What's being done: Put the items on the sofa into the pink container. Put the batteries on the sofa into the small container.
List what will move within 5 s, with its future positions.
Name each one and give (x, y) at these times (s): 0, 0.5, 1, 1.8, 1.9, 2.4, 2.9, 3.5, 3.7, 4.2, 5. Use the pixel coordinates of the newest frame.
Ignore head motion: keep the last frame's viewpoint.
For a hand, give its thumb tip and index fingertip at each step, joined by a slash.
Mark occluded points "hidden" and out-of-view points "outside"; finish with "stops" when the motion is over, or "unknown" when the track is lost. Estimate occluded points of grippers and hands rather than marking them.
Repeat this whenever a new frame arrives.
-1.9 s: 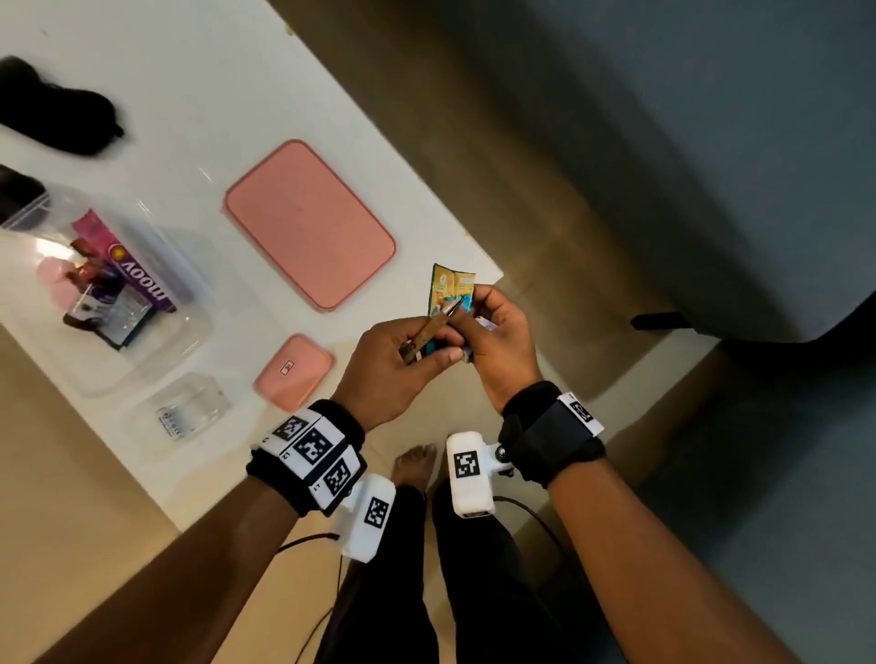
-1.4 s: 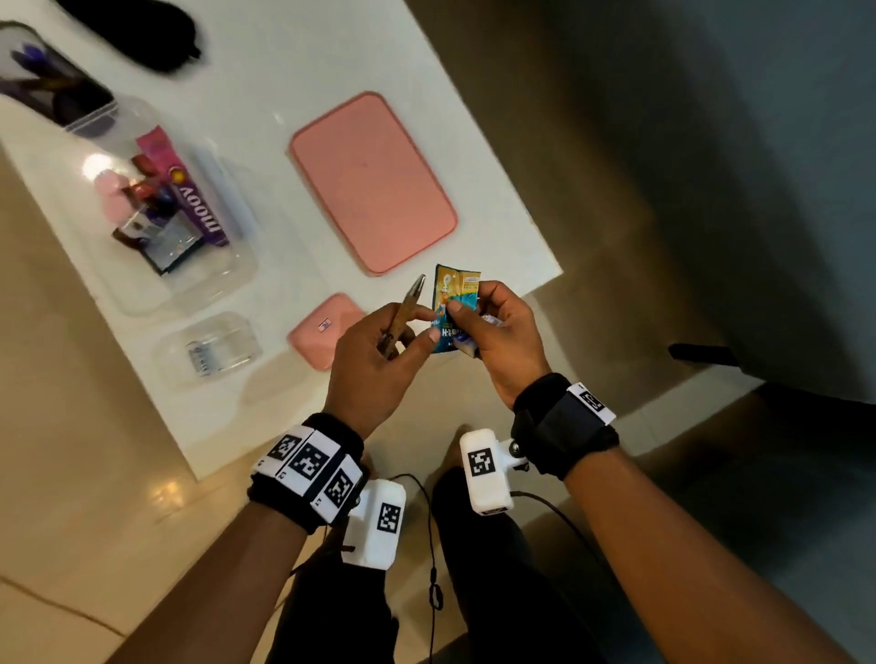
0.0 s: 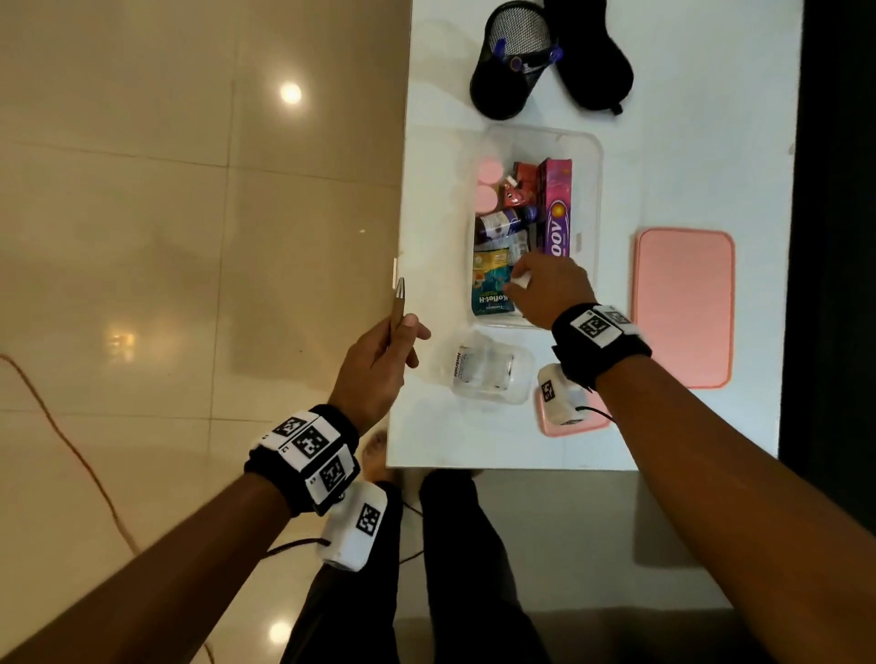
bronze pen with silver tip: (397, 312) (466, 270) (516, 264) (412, 170) (416, 172) (470, 106) (525, 45) (522, 56) (522, 56) hidden hidden
left hand: (407, 315)/(426, 336) (497, 270)/(510, 296) (552, 236)/(571, 253) (435, 126)/(438, 174) (435, 121)/(446, 168) (442, 61)/(481, 87) (422, 274)/(446, 202) (429, 267)/(448, 203) (434, 279)/(424, 268) (627, 532)/(626, 540) outside
right hand: (506, 281)/(515, 273) (559, 284)/(548, 273) (558, 286)/(549, 280) (495, 237)/(490, 233) (489, 188)/(490, 182) (488, 101)/(488, 89) (547, 8)/(542, 9) (625, 230)/(624, 225) (625, 356)/(623, 351) outside outside

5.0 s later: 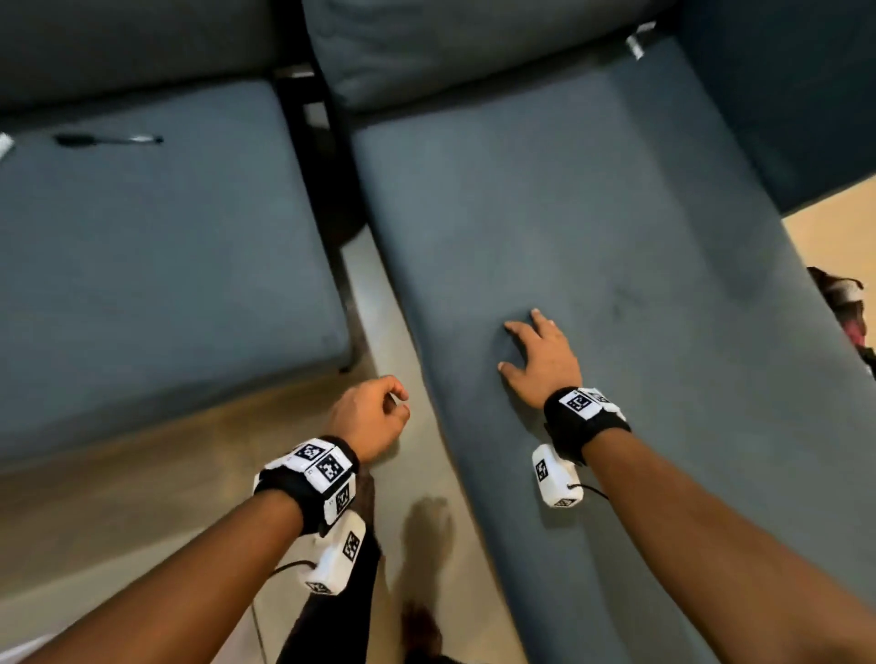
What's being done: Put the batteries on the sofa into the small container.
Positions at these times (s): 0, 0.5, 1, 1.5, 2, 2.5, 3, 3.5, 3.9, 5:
white battery: (645, 27) (645, 27) (645, 27) (645, 27) (645, 27) (567, 162) (479, 185) (100, 250) outside hidden
white battery: (4, 145) (4, 145) (4, 145) (4, 145) (4, 145) (4, 145) (4, 145) (4, 145) (4, 145) outside
left hand: (405, 408)/(405, 404) (469, 219)/(461, 194) (523, 164)/(519, 116) (523, 168)/(519, 123) (519, 167)/(516, 120) (520, 167)/(517, 119) (469, 170)/(468, 177) (118, 219)/(133, 229) outside outside
right hand: (501, 370)/(510, 327) (542, 243)/(551, 213) (625, 112)/(635, 89) (634, 57)/(633, 58) (632, 49)/(648, 43) (549, 181)/(566, 167) (466, 208)/(481, 193) (148, 222)/(137, 200) outside outside

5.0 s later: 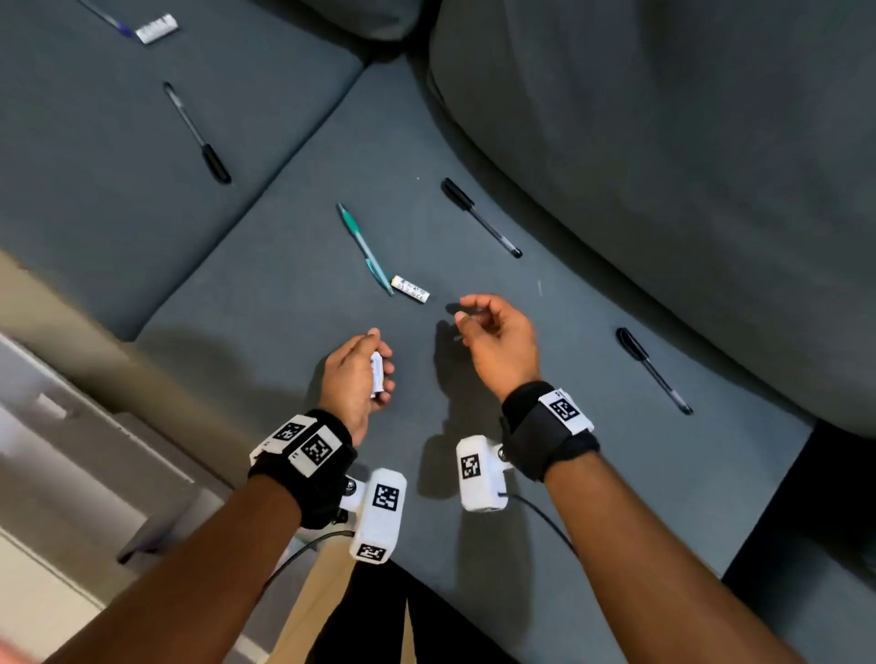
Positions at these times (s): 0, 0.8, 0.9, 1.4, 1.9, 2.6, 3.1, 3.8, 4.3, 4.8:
white battery: (376, 372) (292, 311) hidden hidden hidden hidden hidden hidden hidden hidden
white battery: (411, 289) (304, 272) (199, 267) hidden hidden hidden hidden hidden hidden hidden
white battery: (156, 29) (156, 29) (156, 29) (156, 29) (158, 24) outside outside hidden hidden hidden
left hand: (378, 334)/(387, 355) (248, 246)/(274, 267) (191, 218)/(226, 243) (6, 212)/outside outside outside outside outside outside outside
right hand: (456, 316)/(455, 303) (310, 287)/(307, 272) (215, 276)/(219, 257) (121, 82)/(122, 39) (150, 33)/(155, 26) outside outside outside outside outside

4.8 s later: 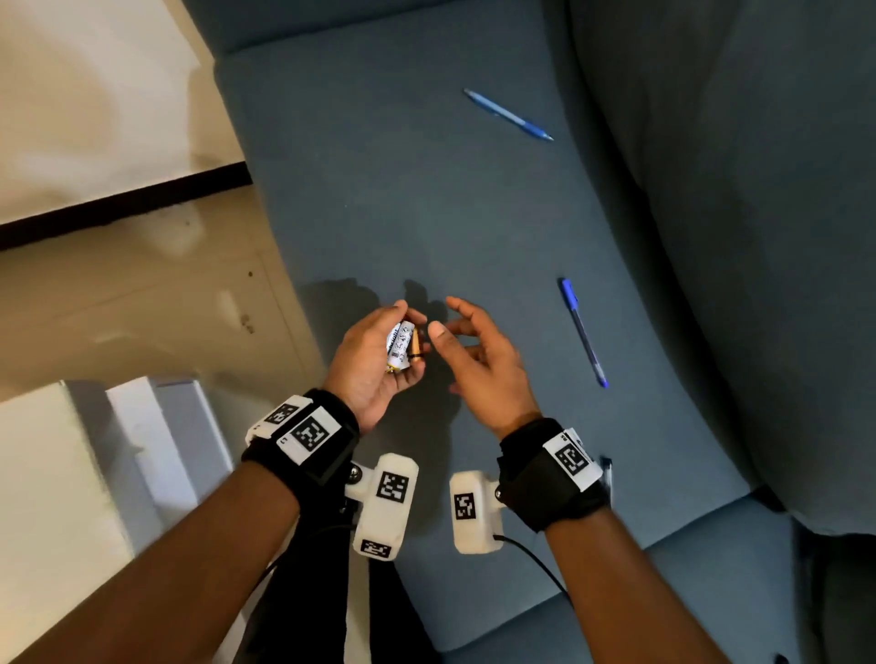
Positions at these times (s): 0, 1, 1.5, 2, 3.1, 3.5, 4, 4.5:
left hand: (408, 301)/(423, 318) outside outside outside outside outside outside outside
right hand: (435, 326)/(444, 298) outside outside outside outside outside outside outside

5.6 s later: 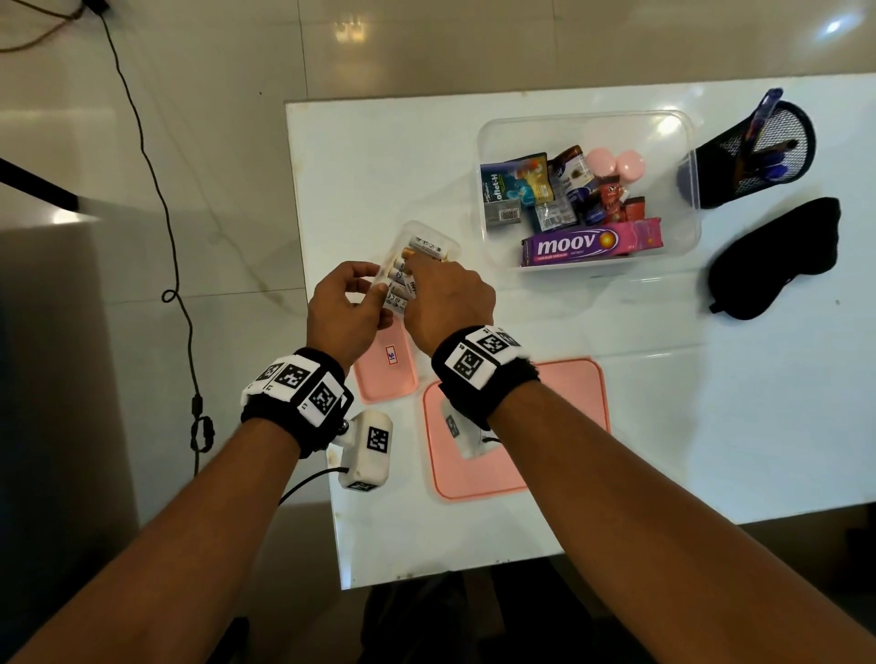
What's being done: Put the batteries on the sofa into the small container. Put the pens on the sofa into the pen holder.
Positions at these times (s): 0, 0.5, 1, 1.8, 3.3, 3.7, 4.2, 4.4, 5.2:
left hand: (382, 280)/(379, 270) (383, 283)/(380, 272) (387, 285)/(377, 271) (713, 590)/(723, 600) outside outside outside outside outside
right hand: (409, 297)/(406, 268) (408, 297)/(396, 294) (432, 314)/(423, 308) (735, 642)/(725, 625) outside outside outside outside outside

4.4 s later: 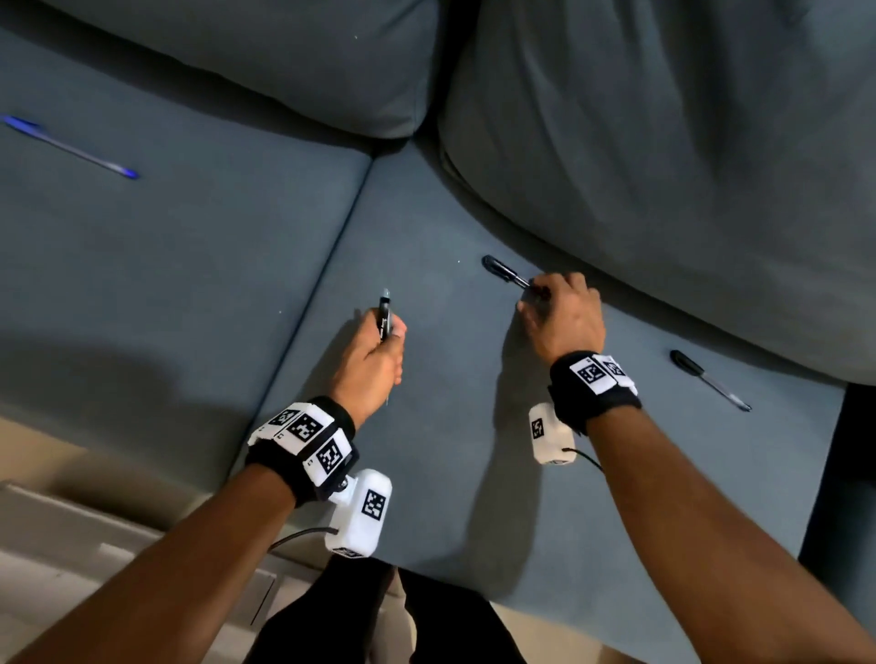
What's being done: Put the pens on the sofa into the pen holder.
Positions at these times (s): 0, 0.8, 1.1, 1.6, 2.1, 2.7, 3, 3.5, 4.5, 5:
black-capped pen: (383, 329) (459, 471) (562, 473) (469, 438) outside outside outside outside outside (68, 284)
green pen: (386, 297) (439, 438) (500, 437) hidden hidden outside outside outside hidden hidden
black-capped pen: (520, 281) (452, 426) (520, 426) (454, 386) (66, 340) outside outside outside outside (161, 281)
black-capped pen: (710, 381) (710, 381) (678, 394) (454, 465) (89, 410) outside outside outside outside (161, 366)
blue-capped clear pen: (71, 148) (71, 148) (71, 148) (71, 148) (71, 148) (19, 176) outside outside outside (202, 331)
light blue click pen: hidden hidden hidden hidden hidden outside outside outside outside (196, 296)
left hand: (401, 329)/(403, 335) (456, 416)/(450, 439) (541, 426)/(512, 430) (453, 375)/(452, 404) (131, 337)/(113, 342) outside outside outside outside (202, 275)/(207, 295)
right hand: (525, 305)/(535, 287) (663, 414)/(678, 378) (666, 399)/(667, 391) (521, 396)/(508, 390) (255, 387)/(253, 385) (37, 205)/(32, 198) outside outside outside (263, 310)/(263, 304)

